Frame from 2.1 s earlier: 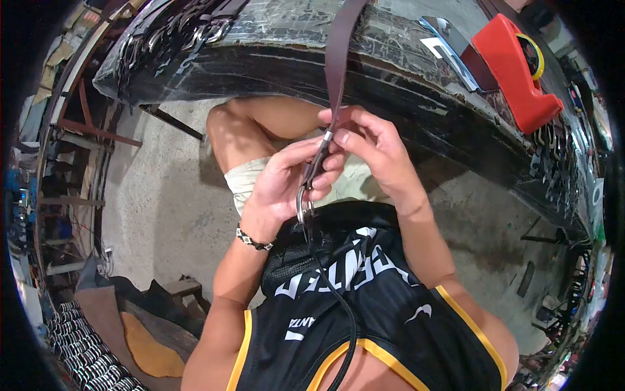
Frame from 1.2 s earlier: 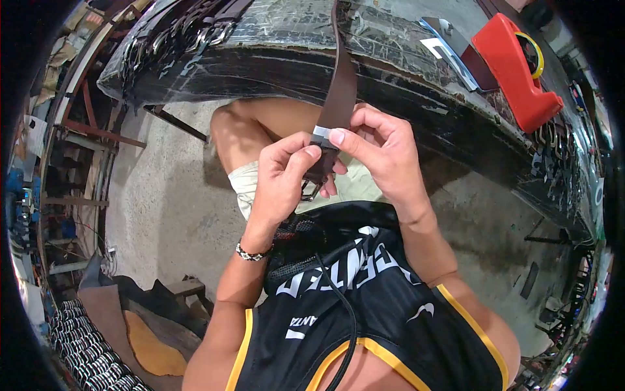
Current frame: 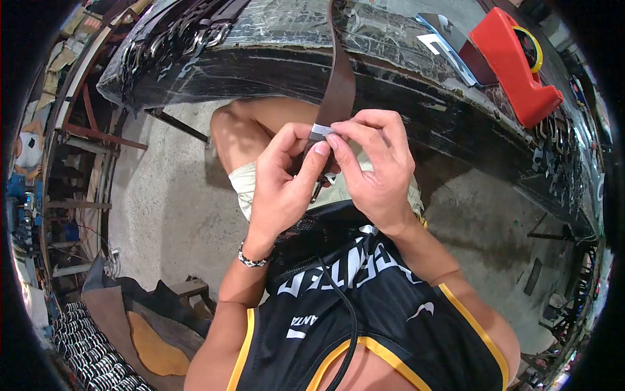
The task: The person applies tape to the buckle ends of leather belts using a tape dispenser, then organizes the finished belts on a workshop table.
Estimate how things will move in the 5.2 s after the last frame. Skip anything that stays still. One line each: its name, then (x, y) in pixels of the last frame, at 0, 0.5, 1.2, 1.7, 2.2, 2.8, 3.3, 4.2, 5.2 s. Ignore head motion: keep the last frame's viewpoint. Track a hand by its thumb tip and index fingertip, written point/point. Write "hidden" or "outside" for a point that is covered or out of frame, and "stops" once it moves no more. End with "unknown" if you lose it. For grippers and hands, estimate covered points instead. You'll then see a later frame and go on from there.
left hand: (324, 143)/(327, 137) (319, 140)/(326, 135) (320, 139)/(326, 141) (317, 138)/(323, 143) (317, 138)/(319, 145) (318, 133)/(317, 146) (317, 135)/(316, 145) (319, 140)/(317, 147) (313, 144)/(312, 151)
right hand: (335, 143)/(343, 129) (337, 143)/(345, 133) (336, 137)/(343, 148) (340, 143)/(344, 146) (342, 141)/(344, 145) (339, 142)/(343, 147) (336, 143)/(342, 147) (331, 144)/(340, 148) (332, 150)/(338, 158)

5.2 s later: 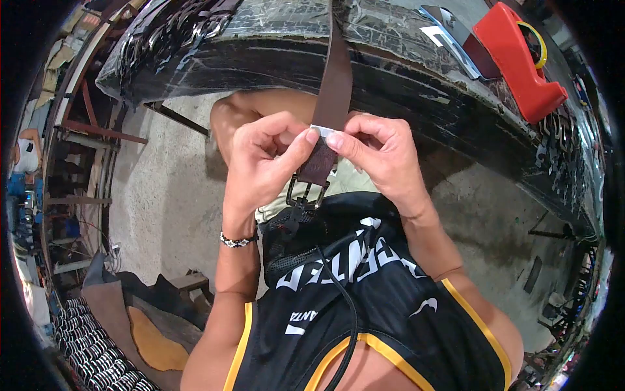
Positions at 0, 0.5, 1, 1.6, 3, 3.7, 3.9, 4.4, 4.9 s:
brown leather belt with buckle: (336, 84) (334, 86) (330, 86) (328, 86) (331, 87) (335, 85) (335, 85) (334, 83) (334, 62)
left hand: (313, 135)/(312, 142) (313, 136)/(314, 143) (308, 134)/(308, 141) (309, 135)/(309, 142) (317, 147)/(316, 142) (323, 146)/(322, 140) (322, 145)/(322, 140) (319, 146)/(319, 141) (317, 144)/(317, 143)

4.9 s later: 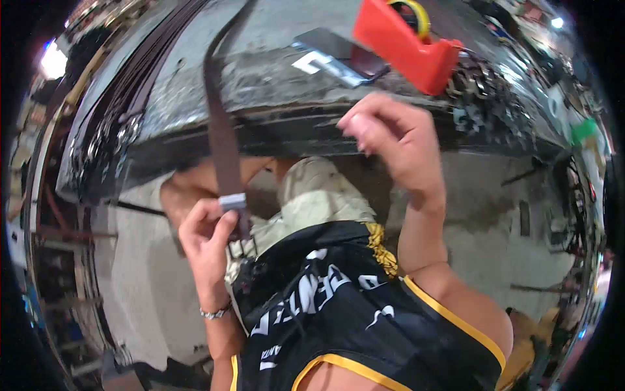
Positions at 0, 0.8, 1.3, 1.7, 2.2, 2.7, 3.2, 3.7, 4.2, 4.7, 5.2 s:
brown leather belt with buckle: (222, 137) (213, 106) (216, 107) (217, 105) (218, 110) (227, 140) (225, 160) (230, 173) (230, 170) (233, 168) (224, 172)
piece of clear tape: hidden hidden (443, 36) (452, 45) (399, 73) (316, 128) (232, 197) hidden hidden hidden hidden
right hand: (360, 120)/(355, 122) (443, 25)/(438, 33) (465, 39)/(455, 42) (462, 48)/(455, 51) (459, 45)/(454, 48) (469, 71)/(458, 66) (243, 198)/(233, 191) (239, 206)/(221, 164) (239, 202)/(217, 171) (238, 197)/(219, 160) (230, 205)/(220, 142)

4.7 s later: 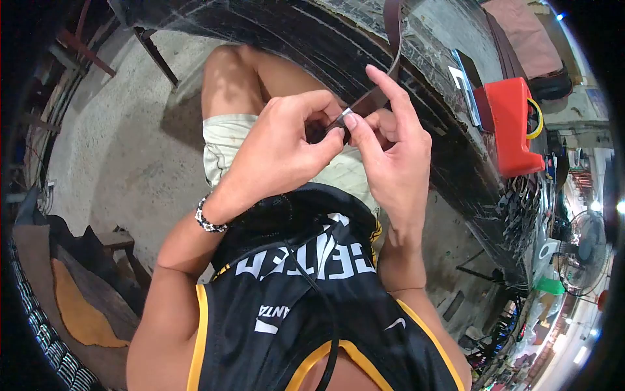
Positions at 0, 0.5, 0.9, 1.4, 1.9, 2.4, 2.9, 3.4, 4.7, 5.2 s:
brown leather belt with buckle: (378, 94) (376, 91) (368, 69) (377, 75) (376, 71) (386, 72) (397, 84) (393, 86) (406, 93) (409, 92)
white and grey paper label band: (344, 116) (343, 118) (342, 107) (346, 114) (348, 119) (352, 123) (356, 123) (355, 127) (372, 129) (376, 132)
left hand: (339, 134)/(335, 129) (342, 138)/(342, 127) (330, 119)/(332, 115) (332, 127)/(334, 118) (331, 124)/(345, 126) (333, 127)/(353, 125) (352, 136)/(353, 123) (347, 115)/(344, 126) (370, 119)/(357, 123) (375, 126)/(365, 128)
right hand: (355, 121)/(372, 75) (351, 121)/(392, 65) (381, 136)/(406, 78) (366, 121)/(362, 125) (360, 118)/(357, 116) (376, 125)/(365, 125) (372, 135)/(368, 128) (366, 136)/(366, 137) (384, 135)/(384, 143) (383, 138)/(376, 127)

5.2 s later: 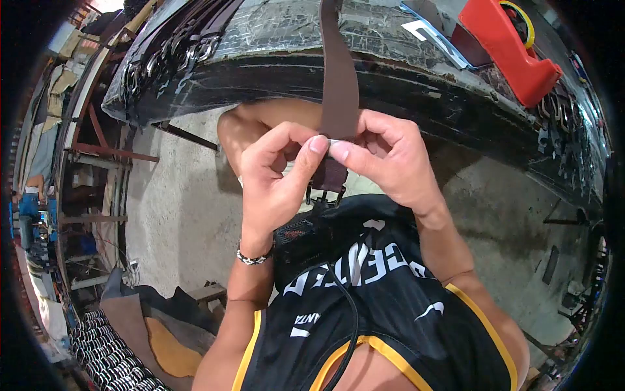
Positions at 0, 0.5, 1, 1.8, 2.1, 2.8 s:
brown leather belt with buckle: (341, 90) (344, 94) (341, 95) (341, 92) (343, 94) (359, 87)
left hand: (324, 141)/(323, 146) (318, 142)/(320, 146) (316, 143)/(321, 147) (316, 144)/(322, 147) (315, 143)/(327, 147) (311, 153)/(309, 172)
right hand: (337, 147)/(331, 139) (348, 157)/(341, 159) (349, 153)/(351, 165) (351, 155)/(357, 166) (353, 154)/(355, 167) (363, 136)/(348, 141)

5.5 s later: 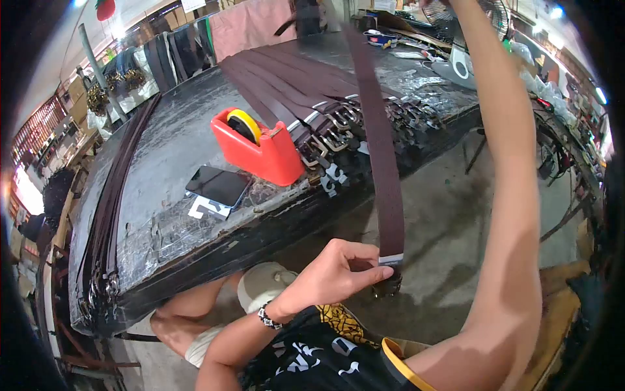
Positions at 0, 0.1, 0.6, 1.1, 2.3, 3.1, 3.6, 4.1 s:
brown leather belt with buckle: (379, 142) (371, 153) (419, 117) (399, 122) (360, 86) (349, 83) (352, 84) (342, 80)
white and grey paper label band: (391, 260) (400, 245) (440, 185) hidden hidden hidden hidden hidden
left hand: (386, 272)/(383, 273) (403, 262)/(400, 264) (435, 220)/(435, 206) (262, 297)/(264, 291) (200, 278)/(195, 276) (204, 276)/(197, 274) stops
right hand: outside (398, 45)/(418, 54) (428, 156)/(427, 139) (440, 150)/(445, 146) (400, 93)/(406, 95) (352, 90)/(367, 89) (404, 121)/(406, 109) (377, 101)/(386, 103)

